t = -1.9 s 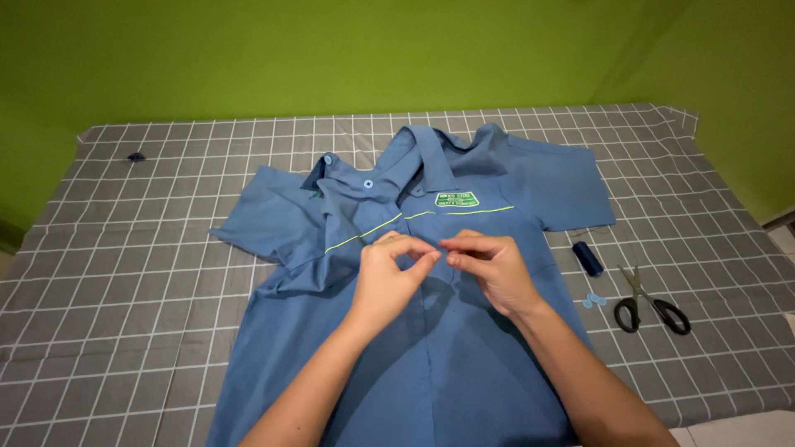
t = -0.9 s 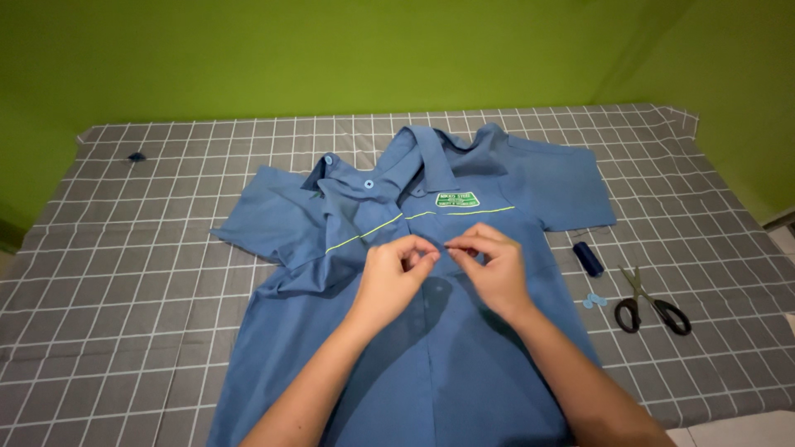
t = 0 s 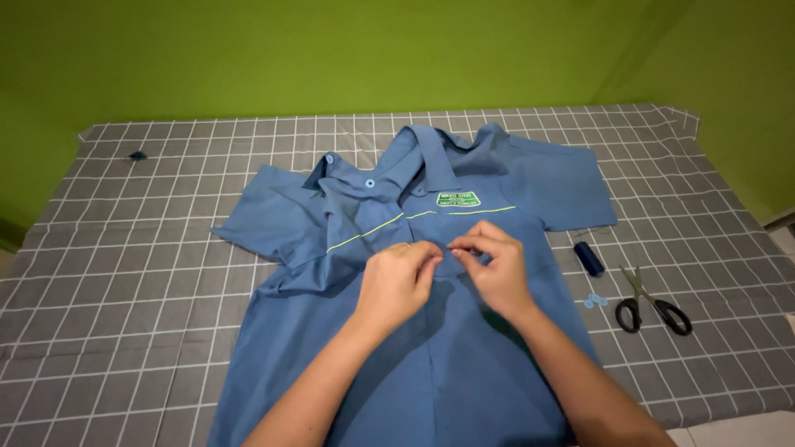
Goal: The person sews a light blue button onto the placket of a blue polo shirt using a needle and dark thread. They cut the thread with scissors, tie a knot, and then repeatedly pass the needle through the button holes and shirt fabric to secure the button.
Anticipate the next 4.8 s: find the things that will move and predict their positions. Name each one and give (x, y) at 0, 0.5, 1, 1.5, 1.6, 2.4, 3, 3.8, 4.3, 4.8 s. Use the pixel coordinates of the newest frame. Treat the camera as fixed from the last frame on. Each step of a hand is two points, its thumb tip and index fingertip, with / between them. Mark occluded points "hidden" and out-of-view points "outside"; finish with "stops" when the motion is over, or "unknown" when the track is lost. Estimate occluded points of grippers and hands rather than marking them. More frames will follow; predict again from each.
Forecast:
needle with dark thread: (446, 252) (442, 256) (447, 253) (443, 261) (444, 261) (441, 268) (444, 252) (444, 261) stops
right hand: (455, 252)/(454, 244) (452, 263)/(451, 256) (453, 253)/(454, 245) (451, 269)/(450, 261) (455, 268)/(453, 262) (449, 276)/(450, 268) (454, 258)/(451, 257) (451, 263)/(454, 256) (457, 263)/(452, 262) (450, 267)/(449, 257)

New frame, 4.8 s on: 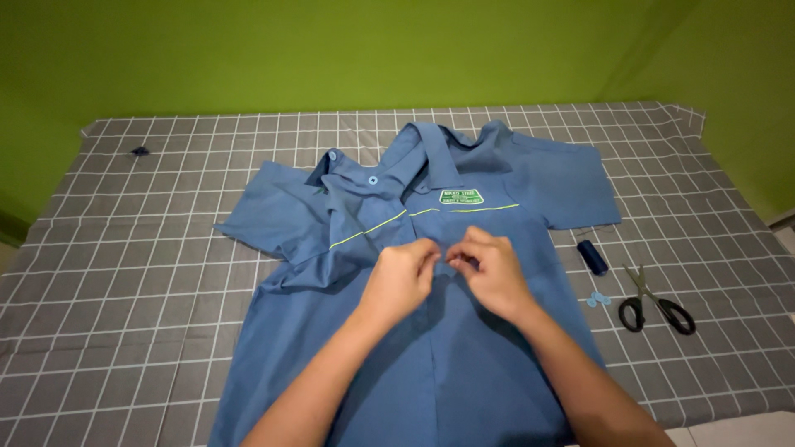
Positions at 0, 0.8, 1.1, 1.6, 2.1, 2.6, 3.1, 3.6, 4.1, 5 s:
needle with dark thread: (443, 260) (444, 252) (443, 260) (445, 251) (445, 262) (445, 251) (445, 262) (452, 257) (447, 244) (439, 247)

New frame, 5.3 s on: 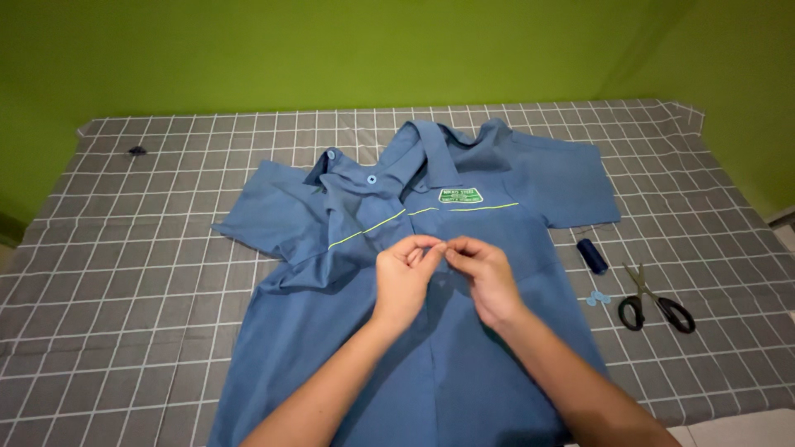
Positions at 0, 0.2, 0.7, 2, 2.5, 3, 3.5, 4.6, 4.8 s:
needle with dark thread: (446, 246) (449, 246) (458, 251) (461, 254) (465, 255) (466, 250) (471, 259) (477, 282) (476, 284)
left hand: (441, 247)/(443, 248) (443, 251)/(442, 250) (453, 256)/(451, 253) (457, 256)/(457, 255) (457, 261)/(463, 260) (458, 257)/(461, 245) (460, 267)/(462, 261) (470, 285)/(470, 283) (470, 285)/(470, 284)
right hand: (449, 251)/(442, 248) (458, 245)/(458, 235) (465, 239)/(464, 239) (475, 236)/(474, 232) (487, 232)/(485, 227) (486, 233)/(484, 228) (519, 217)/(516, 217) (614, 182)/(610, 186) (622, 182)/(617, 184)

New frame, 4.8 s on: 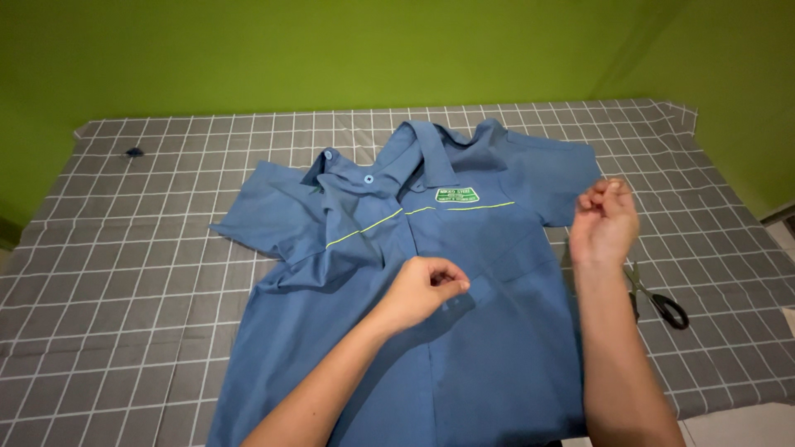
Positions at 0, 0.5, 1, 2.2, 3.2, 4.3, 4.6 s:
needle with dark thread: (473, 284) (467, 286) (489, 271) (502, 268) stops
light blue button: hidden hidden hidden (591, 283) hidden (419, 238) (422, 237)
left hand: (467, 286)/(467, 285) (456, 286)/(455, 286) (425, 262)/(424, 259) (423, 270)/(422, 265) (388, 243)/(385, 240) (397, 276)/(387, 262) (396, 280)/(387, 262)
right hand: (617, 181)/(612, 184) (613, 182)/(608, 184) (635, 183)/(629, 181) (594, 293)/(592, 274) (513, 246)/(507, 242) (421, 237)/(417, 235) (426, 236)/(423, 234)

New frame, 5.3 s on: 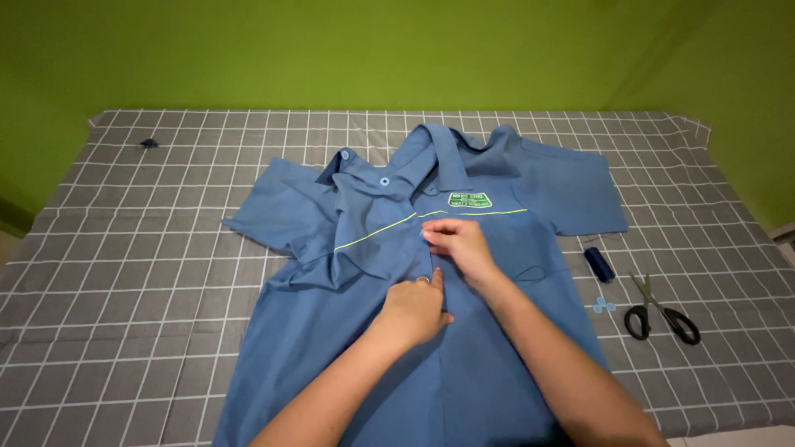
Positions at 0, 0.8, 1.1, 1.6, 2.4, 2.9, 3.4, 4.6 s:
light blue button: (425, 233) (429, 266) (431, 281) (435, 279) (432, 269) (440, 253) (424, 267) (422, 268)
left hand: (450, 320)/(435, 269) (407, 269)/(424, 246) (415, 278)/(412, 268) (421, 274)/(421, 274) (415, 262)/(417, 268) (414, 258)/(414, 265) (414, 255)/(416, 262) (414, 267)/(413, 264)
right hand: (428, 234)/(423, 228) (421, 279)/(415, 278) (438, 282)/(431, 277) (442, 277)/(435, 273) (439, 266)/(440, 258) (449, 252)/(453, 244) (433, 267)/(443, 254) (431, 271)/(426, 270)

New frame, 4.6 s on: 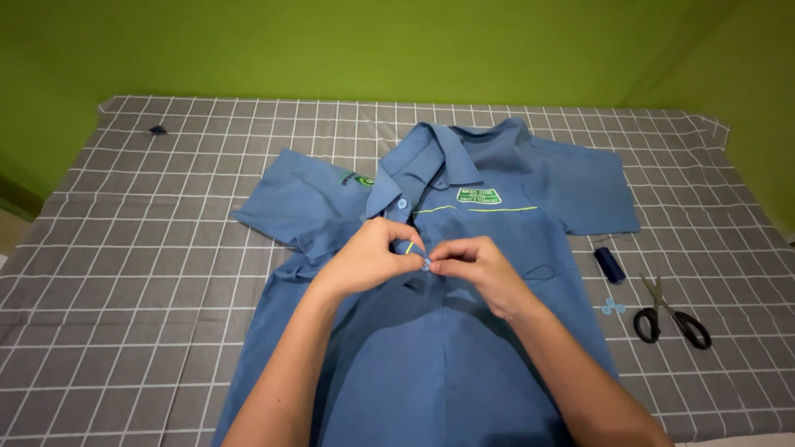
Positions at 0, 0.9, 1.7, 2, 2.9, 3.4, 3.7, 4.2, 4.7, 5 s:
needle with dark thread: (533, 272) (533, 272) (500, 262) (496, 262) (490, 255) (458, 263) (447, 259) (444, 267) (448, 267) (449, 263)
left hand: (417, 262)/(417, 259) (420, 261)/(419, 251) (419, 261)/(417, 254) (419, 262)/(417, 254) (417, 261)/(415, 254) (419, 261)/(415, 254) (418, 260)/(415, 252) (422, 259)/(418, 247) (430, 258)/(425, 244) (431, 255)/(428, 250)
right hand: (435, 267)/(429, 265) (433, 260)/(434, 263) (506, 266)/(511, 262) (498, 268)/(506, 261) (492, 249)/(506, 250) (461, 264)/(453, 261) (449, 261)/(439, 255) (445, 273)/(439, 277) (445, 269)/(440, 276) (444, 265)/(438, 270)

